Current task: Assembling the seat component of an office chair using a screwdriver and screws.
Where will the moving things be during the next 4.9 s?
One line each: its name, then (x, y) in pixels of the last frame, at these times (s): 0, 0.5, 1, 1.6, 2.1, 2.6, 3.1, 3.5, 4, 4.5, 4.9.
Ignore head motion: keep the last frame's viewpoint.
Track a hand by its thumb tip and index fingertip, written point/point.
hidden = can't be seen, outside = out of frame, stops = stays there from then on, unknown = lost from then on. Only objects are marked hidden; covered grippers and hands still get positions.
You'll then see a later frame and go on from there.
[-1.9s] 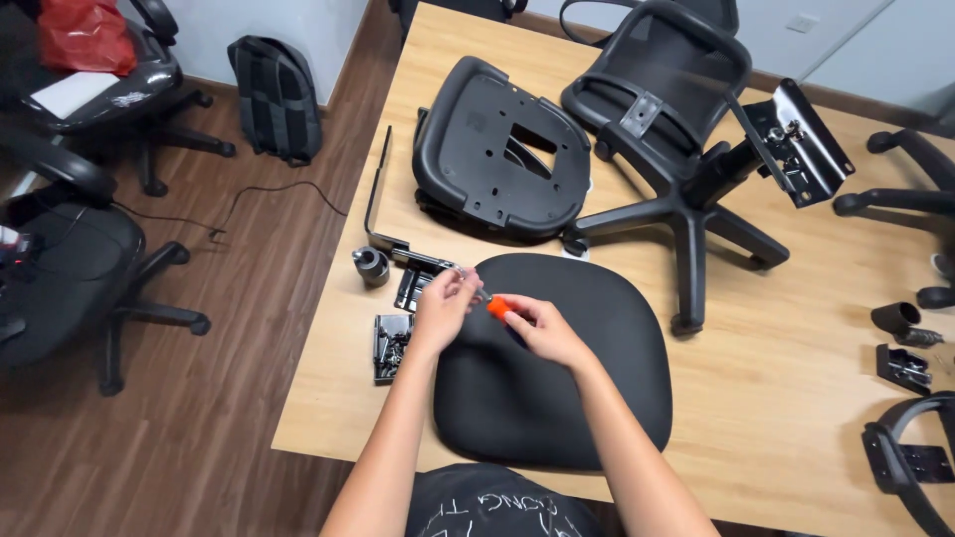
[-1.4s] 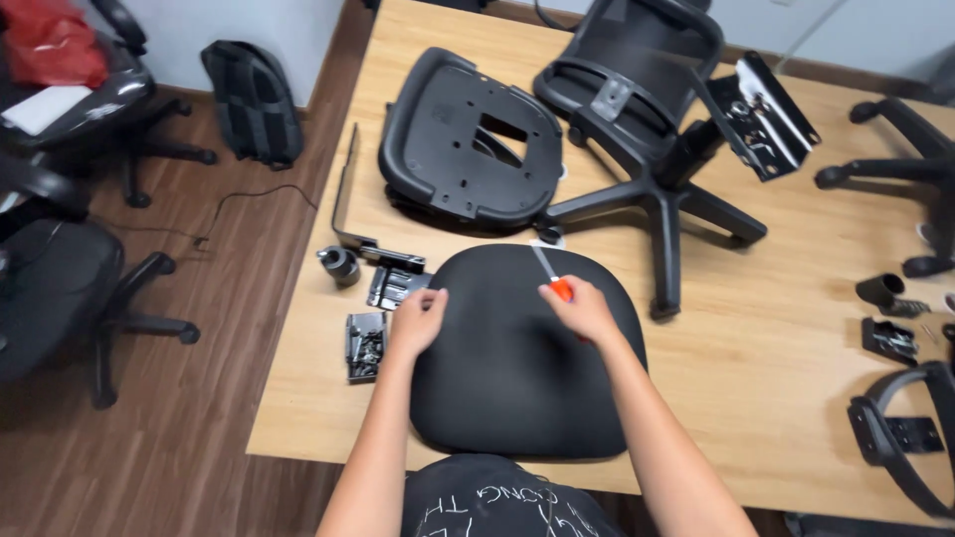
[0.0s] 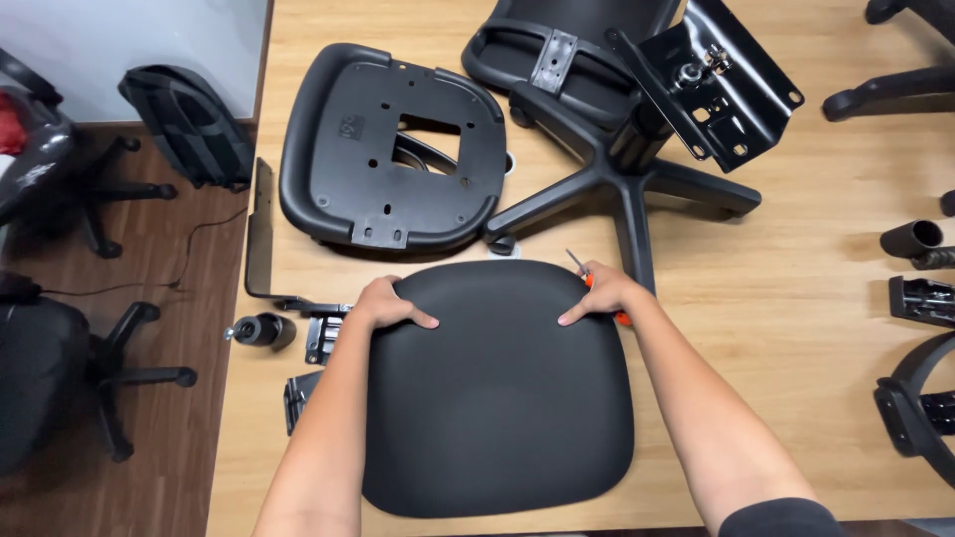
orange and blue screwdriver: (591, 280) (646, 278) (626, 398) (555, 387) (515, 305) (447, 291) (413, 280) (406, 271) (403, 241) (470, 343) (539, 396)
black seat cushion with plywood underside: (497, 388) (503, 377) (504, 403) (488, 369) (496, 352) (488, 361) (506, 406) stops
black plastic seat shell: (394, 149) (394, 149) (394, 149) (394, 149) (394, 149) (394, 149) (381, 155) (369, 164) (313, 126) (426, 343) (471, 434)
left hand: (430, 326)/(395, 282) (424, 373)/(378, 279) (403, 466)/(384, 456) (403, 497)/(424, 446) (405, 465)/(407, 407) (344, 287)/(355, 296) (313, 215)/(307, 232) (303, 209)/(310, 209) (201, 176)/(213, 159) (284, 315)/(300, 310) (336, 380)/(344, 380)
right hand: (565, 324)/(581, 274) (620, 346)/(630, 268) (615, 454)/(618, 403) (535, 399)/(534, 374) (498, 321)/(491, 302) (430, 301)/(433, 279) (395, 288)/(405, 264) (388, 276)/(395, 254) (383, 249)/(393, 220) (448, 354)/(453, 322) (521, 406)/(527, 378)

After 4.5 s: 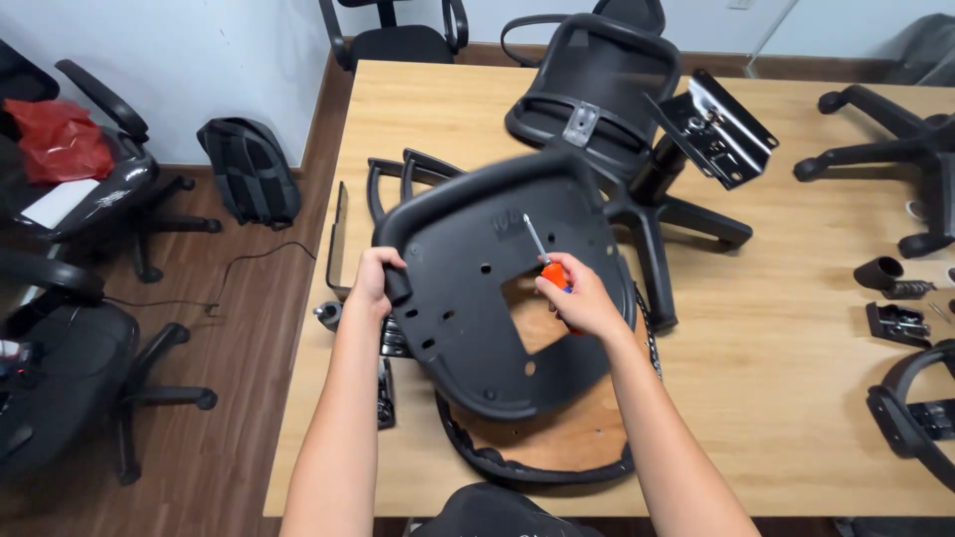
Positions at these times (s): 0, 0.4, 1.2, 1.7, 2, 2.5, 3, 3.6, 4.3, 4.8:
orange and blue screwdriver: (554, 274) (599, 333) (616, 344) (601, 336) (632, 323) (635, 312) (637, 300) (643, 297) stops
black seat cushion with plywood underside: (549, 425) (549, 425) (549, 425) (549, 425) (549, 425) (549, 425) (523, 402) (539, 415) (543, 422) (550, 423)
black plastic seat shell: (504, 291) (526, 362) (525, 357) (525, 358) (521, 358) (521, 368) (522, 369) (538, 378) stops
left hand: (397, 258)/(407, 257) (433, 315)/(437, 318) (441, 289)/(421, 278) (446, 287)/(423, 275) (441, 286)/(417, 287) (437, 288)/(412, 292) (435, 286)/(415, 294) (432, 266)/(429, 289) (443, 272)/(429, 276) (450, 282)/(435, 270)
right hand: (538, 281)/(538, 261) (585, 340)/(587, 322) (600, 337)/(617, 345) (593, 339)/(604, 325) (632, 323)/(635, 316) (627, 309)/(642, 292) (621, 306)/(630, 293) (617, 294)/(630, 304) stops

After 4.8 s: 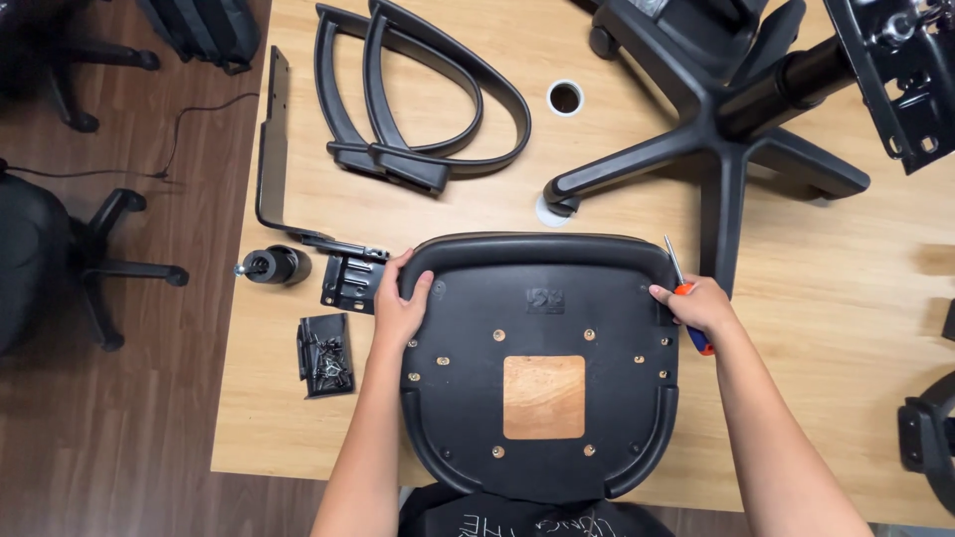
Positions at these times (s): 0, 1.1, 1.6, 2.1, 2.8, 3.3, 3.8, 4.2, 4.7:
orange and blue screwdriver: (685, 292) (696, 296) (697, 331) (696, 375) (688, 380) (696, 378) (688, 368) (688, 351) (691, 348)
black seat cushion with plywood underside: (543, 397) (544, 384) (561, 364) (561, 360) stops
black plastic seat shell: (542, 362) (544, 347) (563, 326) (555, 323) (557, 320) stops
left hand: (429, 271)/(411, 250) (440, 249)/(421, 228) (475, 328)/(408, 267) (499, 356)/(414, 291) (492, 365)/(404, 301) (495, 365)/(412, 300) stops
right hand: (649, 291)/(660, 299) (661, 289)/(676, 293) (656, 325)/(680, 323) (656, 385)/(672, 375) (660, 408)/(689, 360) (670, 406)/(691, 368) (664, 373)/(695, 389) (675, 352)/(698, 389) (673, 346)/(694, 364)

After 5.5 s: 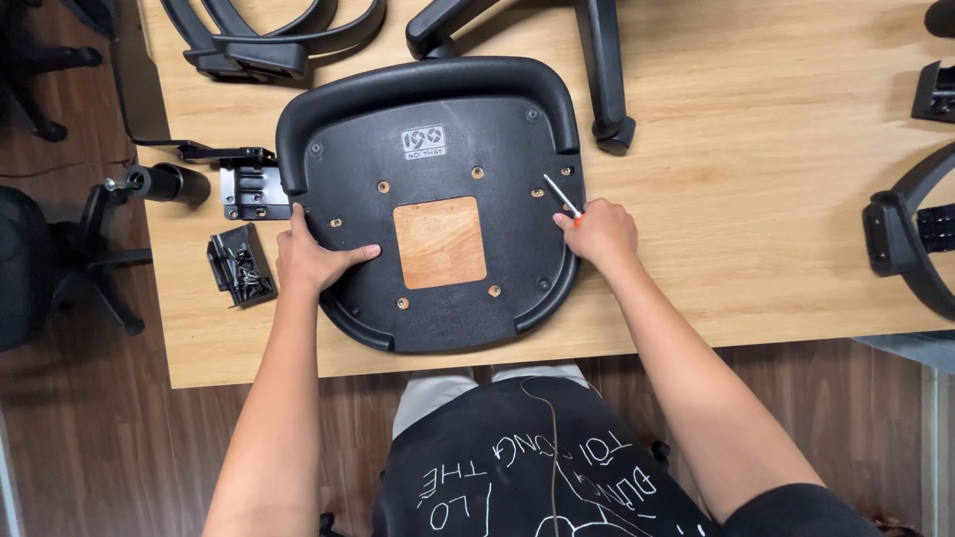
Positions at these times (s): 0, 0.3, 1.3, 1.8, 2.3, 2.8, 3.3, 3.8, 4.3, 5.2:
orange and blue screwdriver: (575, 213) (573, 214) (307, 259) (288, 250) (282, 258) (284, 253) (269, 229) (467, 201) (602, 222) (591, 213)
black seat cushion with plywood underside: (439, 243) (439, 249) (460, 237) stops
black plastic seat shell: (433, 204) (434, 214) (452, 200) stops
small screw: hidden hidden hidden hidden hidden (260, 259) (252, 232) (431, 209) (573, 241) (567, 257)
left hand: (377, 258)/(290, 204) (379, 261)/(290, 209) (261, 286)/(250, 273) (258, 288)/(254, 272) (275, 278)/(271, 277) (255, 256)/(264, 256) (251, 232)/(266, 228) (425, 212)/(434, 193) (577, 250)/(571, 235) (560, 263)/(567, 251)
right hand: (553, 220)/(583, 232) (553, 223)/(584, 223) (301, 272)/(294, 246) (280, 263)/(279, 236) (274, 272)/(276, 247) (267, 269)/(278, 245) (245, 241)/(250, 235) (436, 210)/(439, 207) (579, 239)/(574, 237) (569, 243)/(589, 224)

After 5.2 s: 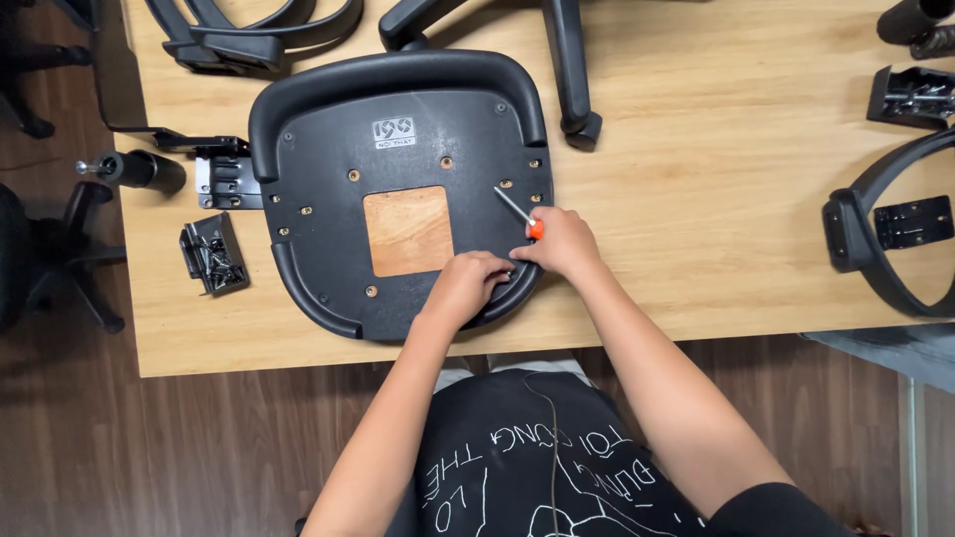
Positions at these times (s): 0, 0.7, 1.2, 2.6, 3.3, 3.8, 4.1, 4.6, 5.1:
orange and blue screwdriver: (536, 228) (531, 229) (530, 230) (524, 285) (508, 290) (495, 288) (487, 286) (474, 284) (476, 282)
left hand: (502, 275)/(510, 264) (497, 282)/(518, 275) (509, 289)/(518, 280) (507, 291)/(492, 264) (507, 291)/(494, 269) (508, 291)/(498, 280) (495, 289)/(491, 285) (480, 279)/(492, 280) (479, 285)/(487, 271)
right hand: (514, 256)/(534, 238) (513, 264)/(533, 239) (512, 264)/(532, 241) (548, 286)/(529, 277) (541, 292)/(537, 283) (510, 298)/(520, 287) (506, 297)/(510, 279) (485, 294)/(501, 264) (479, 270)/(504, 269)

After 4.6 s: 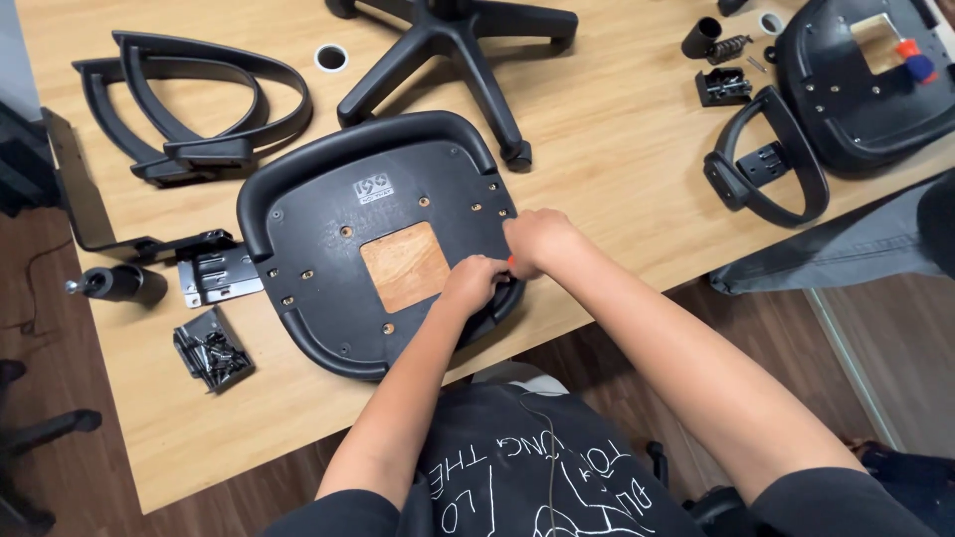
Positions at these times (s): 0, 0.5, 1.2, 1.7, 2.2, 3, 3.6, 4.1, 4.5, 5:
right hand: (522, 268)/(526, 240) (508, 253)/(527, 248) (527, 263)/(524, 228) (517, 270)/(528, 233) (514, 264)/(528, 242) (514, 265)/(531, 254) (535, 266)/(525, 231) (529, 258)/(522, 233) (524, 259)/(540, 247) (521, 270)/(530, 236)

